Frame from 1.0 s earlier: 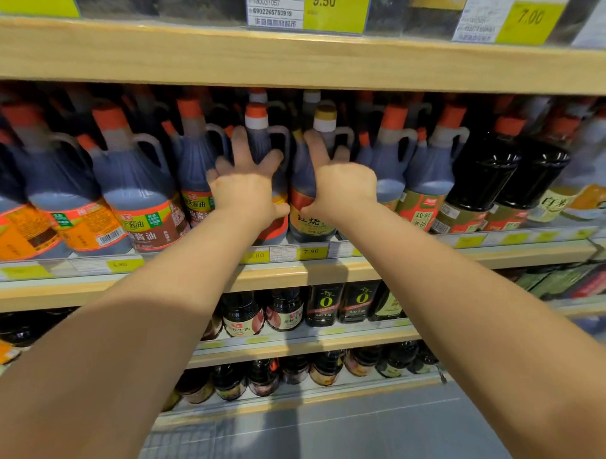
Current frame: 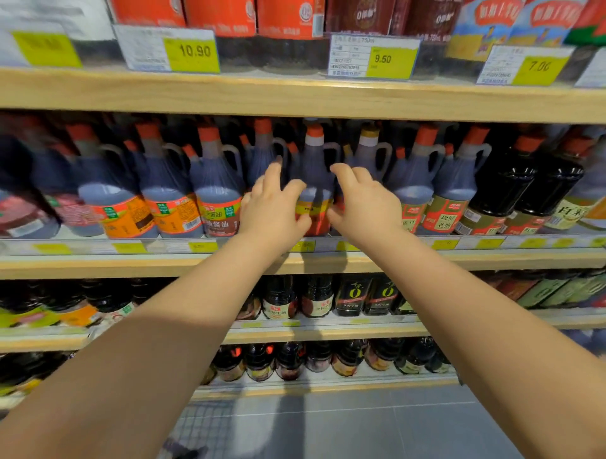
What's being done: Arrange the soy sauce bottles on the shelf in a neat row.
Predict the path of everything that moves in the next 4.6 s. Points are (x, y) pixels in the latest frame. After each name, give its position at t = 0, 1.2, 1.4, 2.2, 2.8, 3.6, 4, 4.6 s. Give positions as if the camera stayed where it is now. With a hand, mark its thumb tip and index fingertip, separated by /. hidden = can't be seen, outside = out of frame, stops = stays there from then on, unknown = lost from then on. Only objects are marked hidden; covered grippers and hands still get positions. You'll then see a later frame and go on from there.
soy sauce jug with brown-yellow label: (264, 175) (268, 178) (266, 181) (263, 185) (270, 188) stops
left hand: (304, 214)/(301, 183) (243, 209)/(232, 160) (237, 205)/(227, 157) (236, 207)/(223, 154) (188, 202)/(180, 178) (123, 211)/(104, 154) (133, 214)/(107, 150) (133, 213)/(119, 167)
right hand: (332, 206)/(336, 166) (259, 189)/(258, 134) (260, 193)/(258, 137) (258, 204)/(249, 144) (223, 192)/(230, 162) (140, 208)/(140, 151) (143, 199)/(145, 140) (139, 207)/(136, 146)

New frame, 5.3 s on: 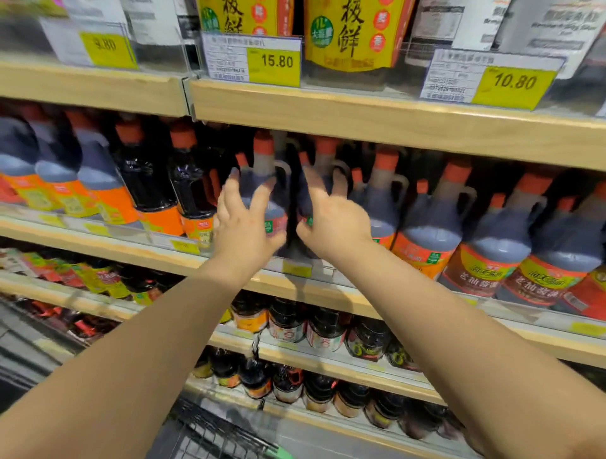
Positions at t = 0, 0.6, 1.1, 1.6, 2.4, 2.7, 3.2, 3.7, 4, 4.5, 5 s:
left hand: (281, 226)/(266, 181) (282, 225)/(278, 180) (278, 225)/(278, 180) (280, 237)/(282, 191) (396, 251)/(403, 199) (375, 237)/(395, 211) (371, 247)/(393, 224) (370, 250)/(393, 225) (370, 249)/(391, 226) (459, 249)/(472, 232) (450, 278)/(498, 237)
right hand: (302, 221)/(306, 161) (303, 216)/(310, 159) (297, 221)/(303, 161) (315, 230)/(305, 187) (420, 259)/(438, 197) (434, 252)/(435, 191) (423, 247)/(426, 186) (426, 240)/(433, 185) (428, 241)/(431, 185) (500, 251)/(526, 223) (490, 273)/(521, 227)

